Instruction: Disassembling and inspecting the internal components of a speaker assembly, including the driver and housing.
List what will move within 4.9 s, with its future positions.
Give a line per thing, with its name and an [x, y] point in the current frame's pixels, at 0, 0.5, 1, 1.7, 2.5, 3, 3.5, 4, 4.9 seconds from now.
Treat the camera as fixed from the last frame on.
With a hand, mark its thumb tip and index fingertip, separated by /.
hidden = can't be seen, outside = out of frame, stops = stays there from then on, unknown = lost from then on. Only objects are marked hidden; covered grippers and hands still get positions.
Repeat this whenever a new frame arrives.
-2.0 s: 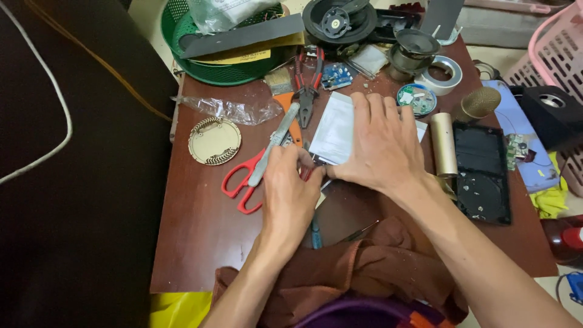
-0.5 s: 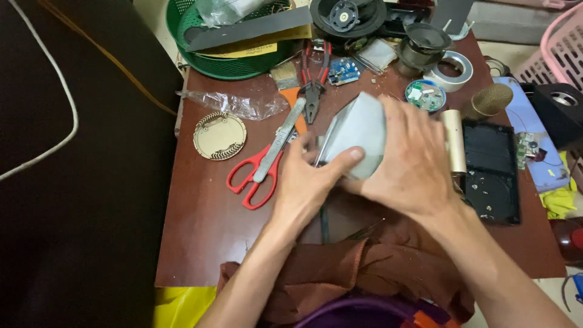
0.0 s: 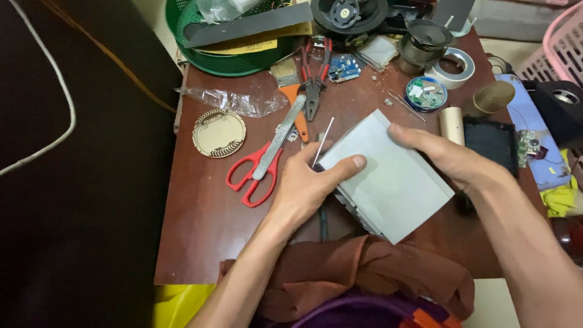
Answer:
grey plastic speaker housing: [384, 178] [382, 179] [378, 184] [365, 194] [374, 187] [375, 186] [379, 181] [385, 173] [410, 130]
speaker front panel with driver: [417, 152] [416, 152] [412, 155] [409, 157] [414, 153] [413, 154] [417, 153] [418, 146] [449, 83]
red-handled screwdriver: [319, 153] [318, 154] [314, 161] [305, 161] [314, 154] [314, 155] [312, 155] [316, 138] [339, 141]
left hand: [358, 159]/[334, 145] [359, 158]/[333, 144] [349, 167]/[335, 147] [324, 186]/[333, 148] [340, 165]/[341, 156] [342, 166]/[341, 154] [347, 154]/[343, 154] [355, 132]/[351, 142] [325, 107]/[351, 117]
right hand: [393, 128]/[371, 154] [395, 125]/[371, 150] [394, 128]/[370, 145] [399, 127]/[390, 118] [403, 119]/[373, 147] [400, 121]/[372, 157] [400, 119]/[375, 152] [397, 118]/[375, 147] [390, 129]/[453, 52]

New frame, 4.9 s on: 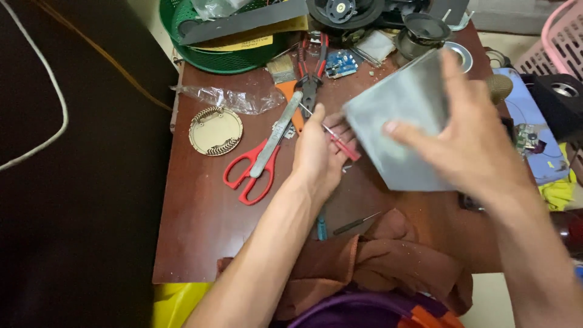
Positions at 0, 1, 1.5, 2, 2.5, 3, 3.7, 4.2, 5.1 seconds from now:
grey plastic speaker housing: [405, 126] [386, 146] [332, 141] [319, 156] [309, 173] [326, 176] [330, 180] [326, 177] [330, 166]
speaker front panel with driver: [440, 77] [420, 133] [409, 137] [400, 146] [407, 142] stops
red-handled screwdriver: [335, 138] [319, 115] hidden hidden hidden hidden hidden hidden [273, 121]
left hand: [320, 104]/[347, 114] [338, 91]/[352, 120] [296, 72]/[330, 106] [273, 95]/[331, 112] [283, 99]/[342, 123] [294, 103]/[328, 136] [302, 106]/[330, 143] [298, 108]/[328, 130] [278, 112]/[311, 126]
right hand: [384, 125]/[448, 46] [392, 113]/[413, 79] [422, 100]/[422, 110] [424, 109]/[422, 117] [441, 90]/[432, 86] [323, 142]/[324, 129] [331, 148]/[329, 133] [318, 158]/[325, 127] [333, 145]/[323, 118]

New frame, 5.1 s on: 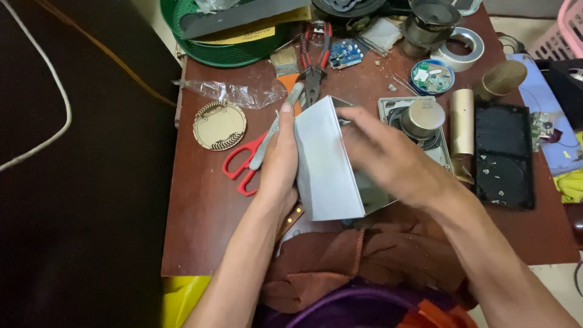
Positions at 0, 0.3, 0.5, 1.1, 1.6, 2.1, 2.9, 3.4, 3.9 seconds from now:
grey plastic speaker housing: [337, 160] [347, 157] [354, 160] [370, 143] [363, 133] [318, 119] [325, 120] [353, 123] [443, 104]
red-handled screwdriver: [278, 115] [281, 121] [284, 126] [292, 142] [280, 127] hidden hidden hidden [347, 129]
left hand: [283, 106]/[318, 120] [292, 105]/[328, 114] [301, 115]/[327, 116] [299, 146]/[294, 111] [273, 136]/[279, 124] [306, 158]/[303, 152] [312, 153]/[308, 147] [331, 158]/[322, 154] [338, 128]/[358, 154]
right hand: [340, 139]/[329, 111] [403, 100]/[397, 88] [394, 121]/[345, 133] [412, 107]/[414, 104] [398, 84]/[353, 98] [362, 81]/[358, 93] [376, 95]/[360, 99] [409, 108]/[359, 134] [484, 130]/[424, 110]

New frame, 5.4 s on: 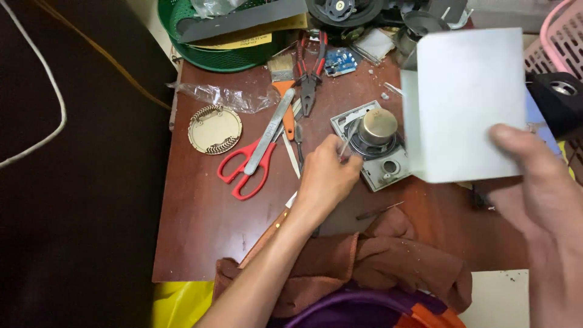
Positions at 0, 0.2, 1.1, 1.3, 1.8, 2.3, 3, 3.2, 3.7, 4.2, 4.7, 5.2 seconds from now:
grey plastic speaker housing: [465, 106] [422, 131] [379, 127] [380, 126] [380, 125] [378, 126] [388, 117] [388, 115] [386, 109] stops
speaker front panel with driver: [373, 144] [349, 161] [349, 161] [349, 161] [349, 161] [349, 161] hidden hidden hidden hidden hidden hidden
red-handled screwdriver: [345, 146] [332, 138] [322, 136] [323, 136] [323, 135] [325, 134] [324, 90] [324, 89] [364, 118] [411, 154] [407, 160] [406, 151]
small metal screw: hidden hidden hidden hidden hidden hidden hidden hidden [468, 125] [453, 131] [441, 135] [429, 132]
left hand: [354, 157]/[346, 163] [342, 139]/[335, 154] [335, 134]/[335, 143] [334, 136]/[336, 144] [334, 135]/[336, 144] [335, 135]/[338, 144] [391, 94]/[334, 109] [377, 87]/[339, 113] [344, 95]/[335, 118] [404, 163]/[392, 185] [401, 166]/[393, 186] [395, 164]/[392, 163]
right hand: [497, 132]/[475, 103] [423, 154]/[460, 120] [371, 145]/[420, 111] [374, 144]/[424, 111] [374, 141]/[423, 105] [370, 144]/[419, 116] [371, 173]/[422, 149] [439, 162]/[450, 127] [468, 133]/[483, 117] [457, 136]/[464, 126] [445, 139]/[448, 129] [433, 135]/[430, 127]

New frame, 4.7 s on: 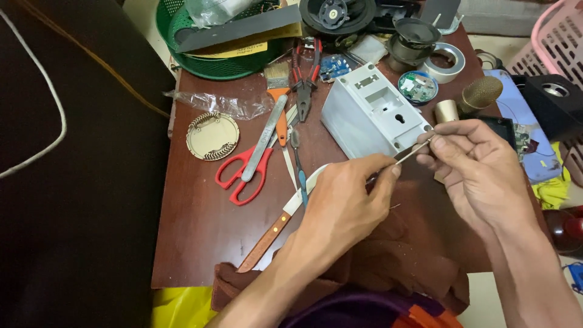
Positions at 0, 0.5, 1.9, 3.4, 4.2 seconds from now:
grey plastic speaker housing: [375, 114] [375, 114] [375, 114] [378, 118] [358, 127]
red-handled screwdriver: [397, 163] [396, 154] [388, 173] [373, 159] [357, 186]
small metal screw: [432, 138] [420, 136] [406, 146] [397, 130] hidden
left hand: [392, 169]/[384, 189] [385, 167]/[383, 166] [380, 179]/[395, 171] [361, 171]/[374, 155] [353, 189]/[368, 175]
right hand: [435, 142]/[438, 132] [424, 138]/[421, 131] [415, 141]/[404, 137] [362, 171]/[426, 135] [375, 169]/[418, 114]

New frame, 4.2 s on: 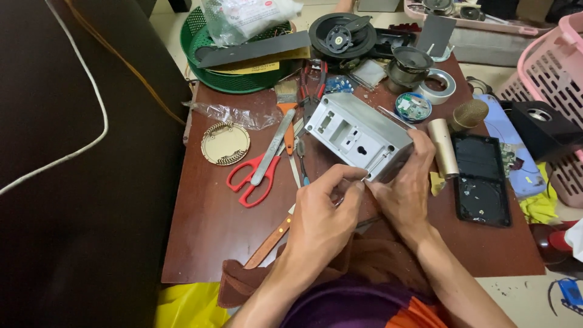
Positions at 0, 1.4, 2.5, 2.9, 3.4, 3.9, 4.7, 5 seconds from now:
speaker front panel with driver: hidden [379, 116] [378, 108] [377, 103] stops
red-handled screwdriver: [357, 185] [343, 198] [357, 187] [354, 174] [355, 174] [354, 187] [353, 181] [352, 190]
left hand: [354, 188]/[367, 176] [358, 198]/[356, 193] [353, 193]/[362, 194] [350, 171]/[357, 191] [356, 187]/[353, 178] [355, 197]/[355, 191] [347, 196]/[347, 184] [341, 197]/[344, 195]
right hand: [374, 176]/[411, 127] [390, 176]/[404, 141] [351, 184]/[399, 123] [348, 180]/[397, 116] [353, 174]/[395, 120] [346, 174]/[416, 112] [354, 173]/[408, 120] [352, 173]/[408, 120]

